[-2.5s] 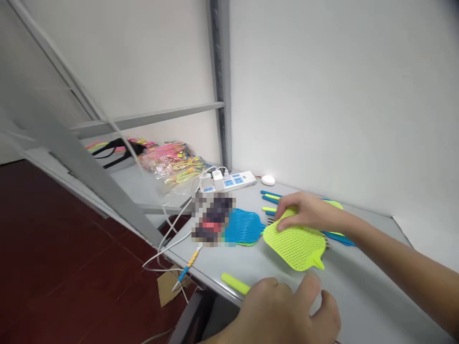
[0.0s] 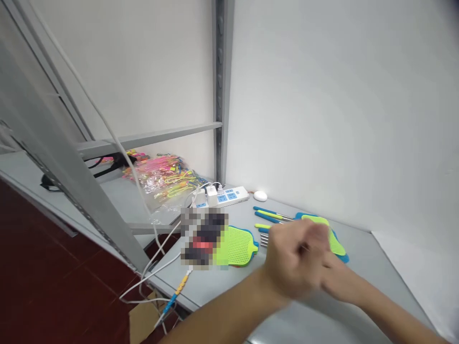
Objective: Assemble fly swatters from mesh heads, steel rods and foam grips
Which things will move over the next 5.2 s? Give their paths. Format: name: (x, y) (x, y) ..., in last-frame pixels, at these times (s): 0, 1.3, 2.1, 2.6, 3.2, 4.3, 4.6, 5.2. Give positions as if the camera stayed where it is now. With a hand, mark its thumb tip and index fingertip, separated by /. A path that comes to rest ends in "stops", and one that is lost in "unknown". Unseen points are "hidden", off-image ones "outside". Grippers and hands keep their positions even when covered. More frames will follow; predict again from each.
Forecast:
lime green foam grip: hidden (346, 258) (348, 261) (340, 267) (329, 276) (363, 287) (333, 282) (287, 276)
steel rod: hidden hidden hidden hidden hidden (346, 314) (270, 255) (277, 249)
left hand: (321, 228)/(325, 257) (322, 254)/(314, 257) (324, 255)/(316, 258) (341, 270)/(337, 277) (312, 277)/(311, 282) (327, 320)/outside (267, 267)/(264, 291) (270, 262)/(270, 275)

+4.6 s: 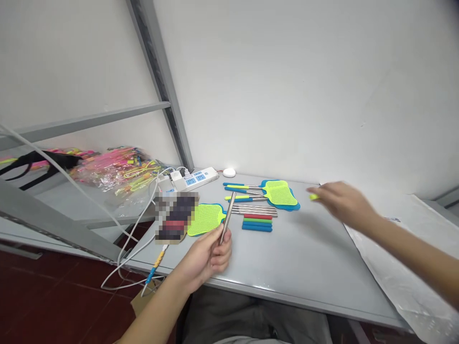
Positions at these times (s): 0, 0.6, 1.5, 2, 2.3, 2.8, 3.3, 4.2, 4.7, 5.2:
lime green foam grip: (279, 226) (249, 232) (252, 232) (253, 230) (253, 230) (253, 230) (253, 230) hidden hidden hidden
steel rod: (227, 219) (237, 214) (241, 205) (254, 202) (257, 202) (259, 202) (261, 202) hidden hidden hidden
left hand: (224, 228)/(225, 246) (232, 225)/(233, 235) (232, 219)/(234, 224) (251, 195)/(248, 201) (251, 201)/(249, 204) (251, 201)/(251, 206) (256, 202)/(256, 204) (277, 230)/(271, 205) (279, 237)/(268, 207) (278, 236)/(266, 207)

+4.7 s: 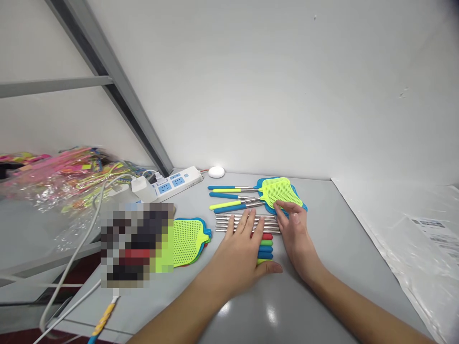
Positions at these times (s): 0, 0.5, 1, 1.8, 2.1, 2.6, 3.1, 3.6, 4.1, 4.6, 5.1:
lime green mesh head: (276, 183) (276, 183) (276, 183) (281, 185) (296, 174) (334, 213) (412, 295) (412, 204) (387, 218) (341, 222) (339, 221)
lime green foam grip: (227, 190) (227, 190) (227, 190) (227, 194) (228, 180) (288, 276) (297, 311) (226, 314) (266, 308) (283, 311) (253, 283)
steel rod: (249, 190) (249, 190) (249, 190) (247, 193) hidden hidden hidden (292, 242) (289, 267) (302, 276) (309, 277)
left hand: (285, 270)/(266, 219) (283, 268)/(264, 220) (281, 264)/(265, 218) (263, 239)/(253, 233) (253, 228)/(253, 227) (287, 278)/(275, 267) (295, 328)/(277, 321) (228, 316)/outside (266, 307)/(259, 308) (279, 317)/(277, 322) (234, 288)/(240, 280)
right hand: (294, 214)/(285, 205) (290, 215)/(278, 206) (267, 222)/(262, 221) (242, 191)/(243, 194) (252, 182)/(249, 185) (300, 273)/(309, 294) (330, 313)/(320, 328) (338, 244)/(331, 244) (316, 258)/(312, 260) (311, 249)/(307, 252) (312, 251)/(309, 254)

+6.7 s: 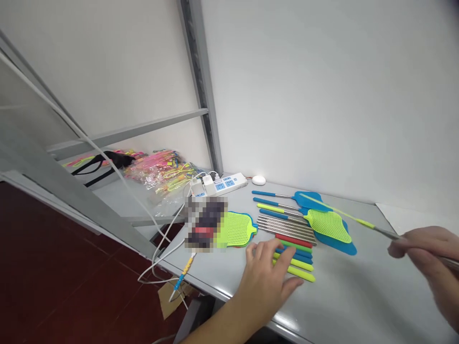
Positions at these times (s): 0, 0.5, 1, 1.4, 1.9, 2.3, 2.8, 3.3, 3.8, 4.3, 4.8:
lime green mesh head: (318, 275) (275, 298) (239, 258) (236, 271) (238, 279) (251, 268) (255, 266) (255, 313) (251, 295) (244, 251) (234, 232)
steel rod: (357, 299) (366, 315) (314, 248) (318, 270) (316, 273) (345, 246) (343, 276) (382, 305) (388, 277) (292, 253) (271, 223)
left hand: (298, 280)/(292, 250) (259, 261)/(257, 252) (232, 230)/(231, 226) (207, 259)/(212, 236) (214, 279)/(223, 280) (234, 260)/(242, 266) (222, 264)/(227, 246) (259, 315)/(265, 331) (244, 277)/(251, 272) (225, 249)/(230, 254) (233, 265)/(239, 252)

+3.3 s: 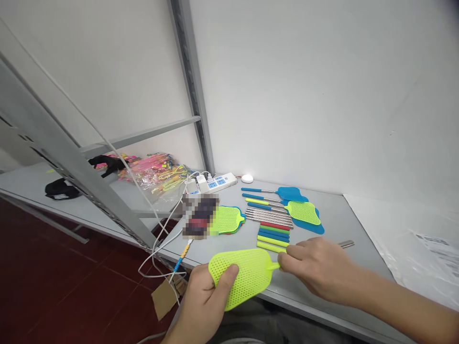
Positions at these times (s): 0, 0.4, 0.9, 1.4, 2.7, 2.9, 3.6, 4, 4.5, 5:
lime green mesh head: (242, 275) (239, 266) (232, 235) (224, 221) (226, 217) stops
steel rod: (323, 251) (330, 235) (269, 229) (255, 212) (271, 199) (265, 202) (260, 207) (264, 207) (263, 205) hidden
left hand: (242, 266)/(247, 279) (232, 246)/(238, 246) (218, 233)/(222, 237) (225, 245)/(229, 234) (297, 247)/(286, 211) (293, 243)/(283, 212) (289, 241)/(279, 214) (289, 243)/(279, 216) (288, 242)/(280, 215) (296, 247)/(289, 227)
right hand: (291, 262)/(287, 270) (306, 237)/(302, 232) (256, 236)/(241, 231) (242, 223)/(232, 217) (283, 198)/(279, 202) (262, 201)/(254, 201) (273, 211)/(267, 211) (281, 219)/(274, 210) (281, 210)/(274, 206) (277, 205)/(278, 209)

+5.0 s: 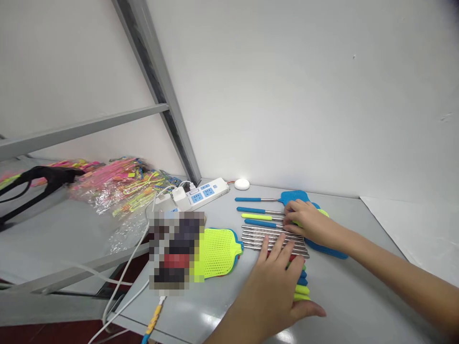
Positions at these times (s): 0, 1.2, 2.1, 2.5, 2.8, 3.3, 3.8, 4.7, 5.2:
blue fly swatter: (298, 232) (323, 236) (410, 338) outside (361, 339) (358, 328) (354, 321) (358, 331) (370, 309)
left hand: (331, 315)/(308, 264) (325, 318)/(305, 249) (305, 312)/(301, 273) outside (307, 334)/(306, 302) (307, 328)/(298, 275) (297, 313)/(294, 271) (315, 330)/(323, 320) (332, 321)/(326, 319)
right hand: (286, 225)/(287, 229) (321, 238)/(319, 236) outside outside outside/(337, 341) (351, 343)/(335, 326) (349, 333)/(329, 311) (344, 331)/(338, 326) (359, 321)/(356, 338)

